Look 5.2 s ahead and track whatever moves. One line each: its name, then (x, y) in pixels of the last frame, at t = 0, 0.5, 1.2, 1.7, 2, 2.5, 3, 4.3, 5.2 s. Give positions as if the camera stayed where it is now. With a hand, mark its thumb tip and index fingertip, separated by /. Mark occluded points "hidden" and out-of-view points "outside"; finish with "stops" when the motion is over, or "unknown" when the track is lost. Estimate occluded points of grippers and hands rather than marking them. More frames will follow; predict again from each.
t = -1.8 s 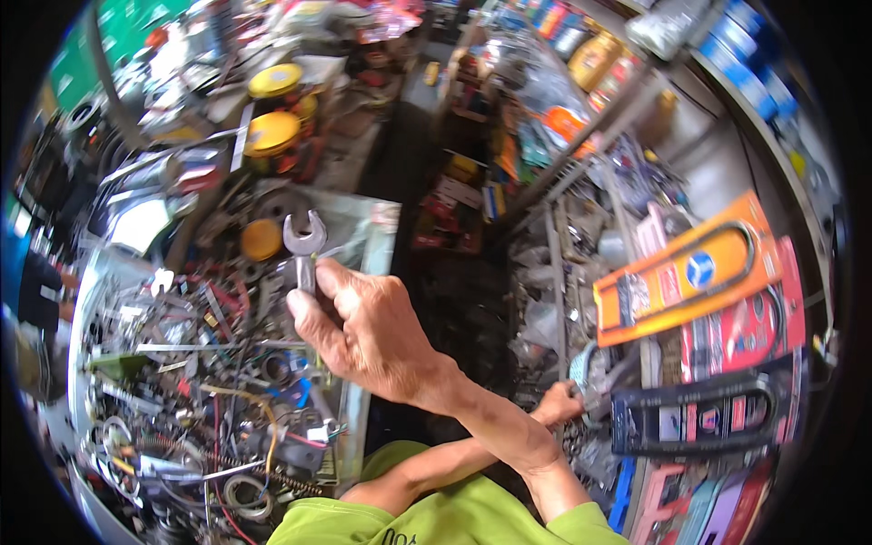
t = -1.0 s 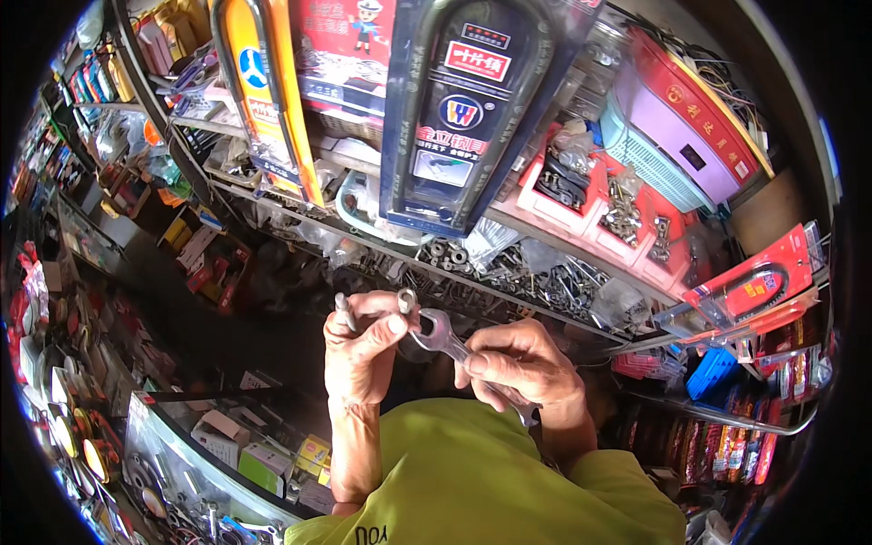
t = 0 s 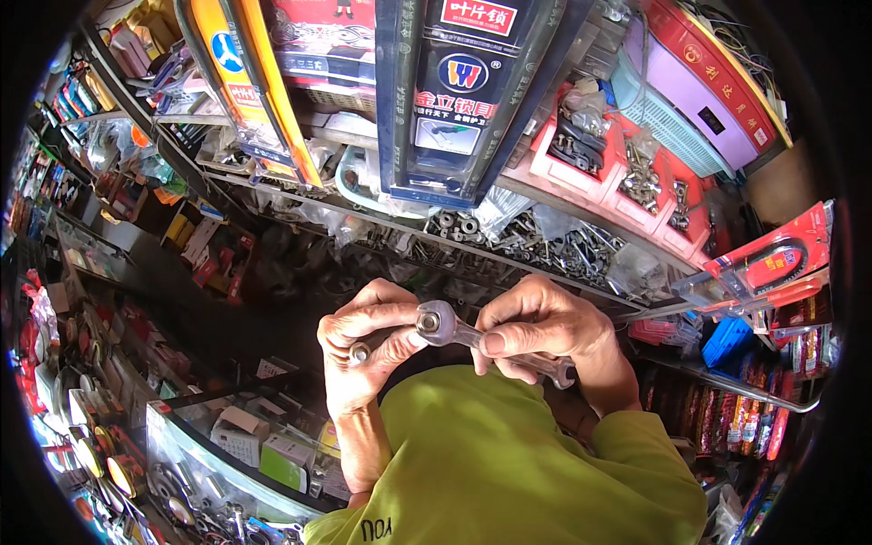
silver open-end wrench: (493, 345) (488, 344) (518, 270) (551, 277) (550, 288) (514, 283) (539, 294) (530, 333) (537, 347)
steel U-bolt with nuts: (388, 342) (421, 299) (425, 310) (468, 347) (472, 345) (433, 333) (436, 319) (455, 337) (481, 354)
left hand: (433, 339)/(424, 310) (452, 297)/(447, 277) (461, 315)/(457, 297) (502, 363)/(497, 333) (506, 356)/(501, 327) (474, 325)/(460, 300) (471, 318)/(462, 296) (483, 325)/(484, 302) (481, 353)/(489, 339)
right hand: (492, 343)/(482, 368) (492, 338)/(465, 293) (514, 294)/(503, 254) (542, 287)/(548, 251) (535, 300)/(546, 270) (505, 297)/(521, 262) (535, 298)/(531, 293) (520, 348)/(514, 315) (538, 340)/(531, 359)

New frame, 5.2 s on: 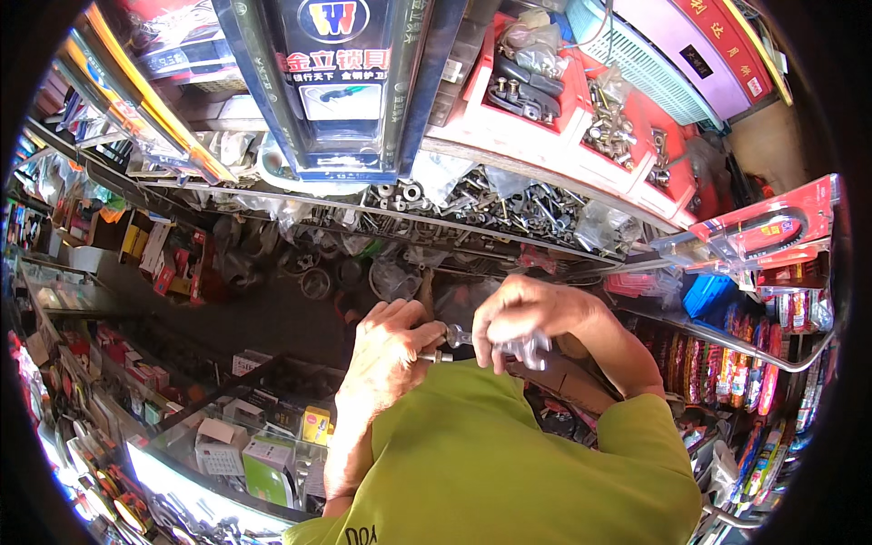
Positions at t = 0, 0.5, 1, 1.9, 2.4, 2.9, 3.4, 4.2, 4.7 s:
silver open-end wrench: (493, 342) (465, 291) (478, 279) (475, 284) (479, 281) (439, 285) (370, 291) (394, 323) (407, 340)
steel U-bolt with nuts: (432, 349) (416, 346) (394, 311) (380, 333) (409, 343) (454, 348) (414, 319) (425, 338) (444, 326)
left hand: (433, 347)/(440, 332) (453, 353)/(451, 333) (423, 310)/(421, 302) (323, 306)/(406, 302) (412, 313)/(408, 274) (430, 328)/(429, 299) (384, 298)/(374, 285) (396, 300)/(392, 295) (415, 306)/(416, 285)
right hand: (494, 334)/(488, 355) (471, 271)/(455, 281) (481, 270)/(465, 272) (480, 275)/(457, 274) (480, 272)/(460, 276) (440, 267)/(421, 289) (451, 310)/(424, 285) (425, 297)/(386, 322) (442, 283)/(398, 312)

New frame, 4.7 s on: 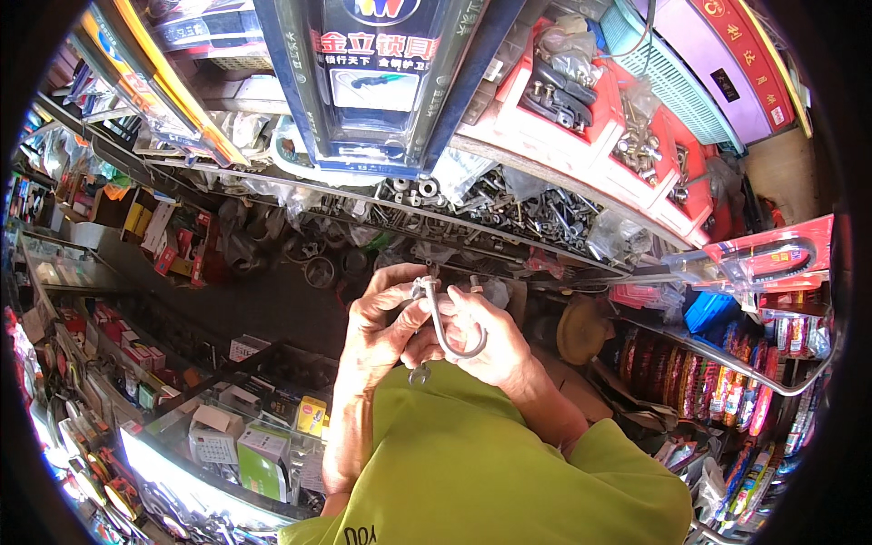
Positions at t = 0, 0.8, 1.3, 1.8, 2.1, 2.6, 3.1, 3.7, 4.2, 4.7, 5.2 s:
silver open-end wrench: (420, 341) (411, 281) (419, 287) (416, 288) (412, 293) (422, 295) (417, 310) (411, 327) (409, 332) (403, 332) (410, 332)
steel U-bolt with nuts: (458, 328) (467, 306) (465, 300) (476, 294) (472, 292) (479, 290) (468, 296) (454, 284) (445, 286) (450, 296) (454, 300)
left hand: (430, 307)/(433, 285) (419, 289)/(419, 268) (422, 293)/(425, 271) (422, 295)/(427, 271) (422, 297)/(419, 266) (429, 300)/(431, 272) (426, 292)/(439, 281) (407, 284)/(422, 262) (392, 295)/(400, 260) (391, 298)/(398, 264) (399, 287)/(410, 265)
right hand: (459, 284)/(412, 311) (461, 317)/(455, 306) (456, 310)/(454, 302) (454, 309)/(440, 315) (457, 306)/(438, 318) (467, 289)/(450, 284) (482, 278)/(477, 243) (470, 294)/(466, 252) (475, 295)/(470, 285) (475, 292)/(466, 280) (475, 291)/(464, 272)

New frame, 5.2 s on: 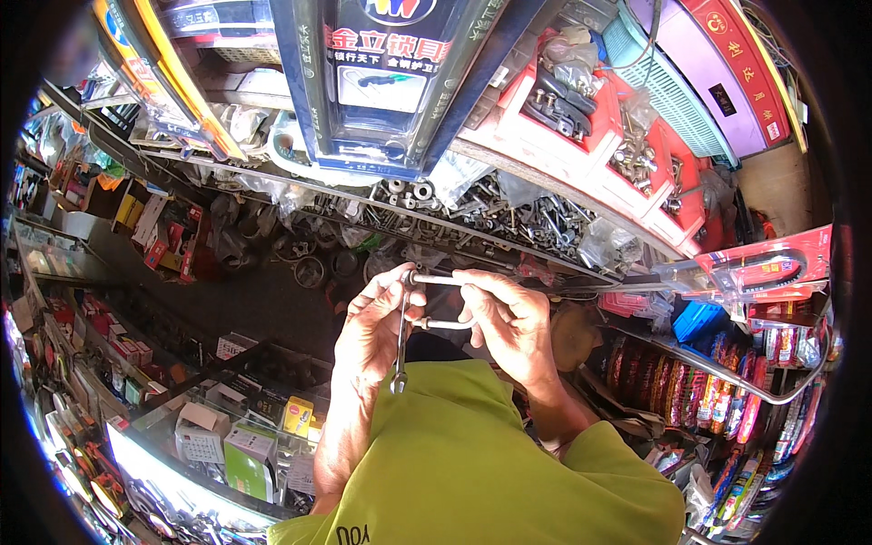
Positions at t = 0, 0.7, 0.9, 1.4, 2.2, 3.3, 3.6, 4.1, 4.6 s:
silver open-end wrench: (403, 334) (410, 331) (411, 333) (411, 336) (408, 319) (415, 332) (417, 336) (407, 346) (421, 360)
steel U-bolt with nuts: (448, 302) (448, 289) (458, 278) (474, 272) (449, 303) (450, 293) (472, 281) (444, 284) (412, 350)
left hand: (394, 288)/(405, 266) (397, 287)/(408, 268) (403, 290)/(415, 271) (406, 294)/(420, 274) (399, 291)/(406, 272) (408, 287)/(420, 269) (416, 289)/(429, 273) (427, 295)/(435, 285) (422, 326)/(448, 338)
right hand: (470, 294)/(459, 276) (459, 306)/(469, 269) (474, 283)/(474, 276) (486, 293)/(494, 249) (473, 296)/(467, 314) (463, 305)/(460, 289) (489, 276)/(466, 297) (468, 295)/(436, 300) (481, 282)/(446, 259)

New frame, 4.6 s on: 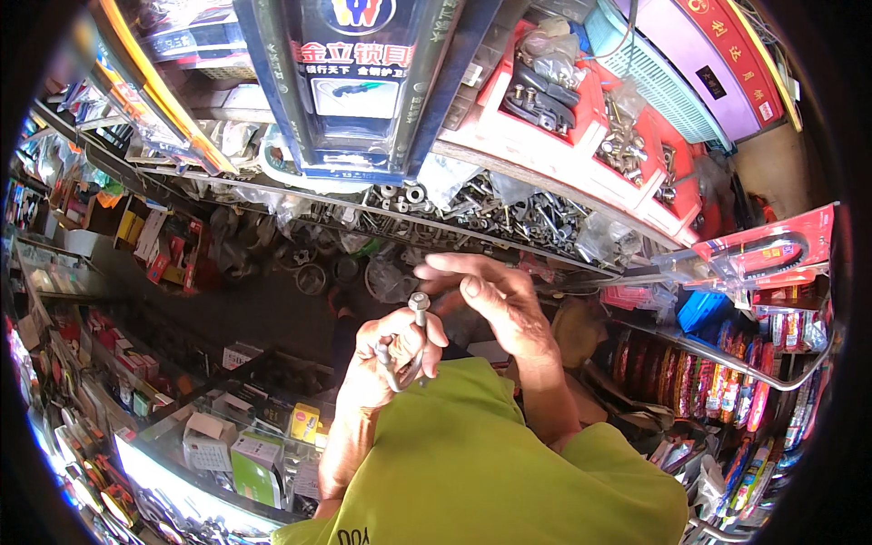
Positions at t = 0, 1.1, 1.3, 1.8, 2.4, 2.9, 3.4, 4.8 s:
silver open-end wrench: (413, 362) (444, 368) (430, 370) (452, 381) (476, 382) (470, 387) (448, 376) hidden
steel U-bolt with nuts: (403, 353) (438, 346) (404, 335) (426, 341) (463, 343) (470, 344) (454, 342) (491, 346)
left hand: (411, 328)/(440, 339) (444, 328)/(456, 341) (415, 313)/(433, 321) (438, 313)/(452, 327) (472, 324)/(477, 337) (477, 327)/(477, 339) (459, 321)/(462, 330) (483, 359)/(472, 341)
right hand: (468, 282)/(435, 261) (481, 372)/(455, 298) (507, 378)/(485, 348) (517, 366)/(504, 344) (526, 374)/(512, 300) (508, 362)/(503, 297) (485, 337)/(471, 304) (503, 312)/(497, 297)

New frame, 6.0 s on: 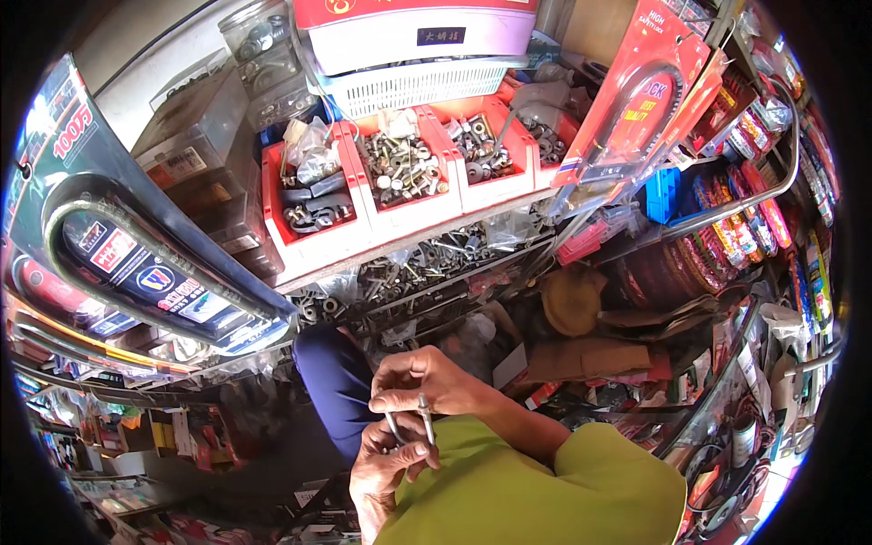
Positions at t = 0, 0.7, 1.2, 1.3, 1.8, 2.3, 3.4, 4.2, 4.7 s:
silver open-end wrench: hidden hidden hidden hidden hidden hidden (365, 459) (374, 413) (400, 358)
steel U-bolt with nuts: (411, 428) (398, 416) (361, 414) (353, 407) (346, 419) (345, 424) (286, 427) (300, 419) (322, 417)
left hand: (424, 447)/(426, 438) (419, 432)/(420, 424) (387, 420)/(387, 416) (379, 417)/(380, 412) (371, 421)/(371, 418) (371, 438)/(372, 428) (308, 432)/(311, 417) (328, 423)/(305, 396) (345, 417)/(337, 400)
right hand: (376, 398)/(374, 398) (376, 404)/(363, 404) (358, 385)/(346, 394) (376, 375)/(360, 389) (350, 393)/(342, 392) (358, 394)/(347, 390) (343, 438)/(347, 471) (383, 421)/(402, 412) (378, 368)/(367, 379)

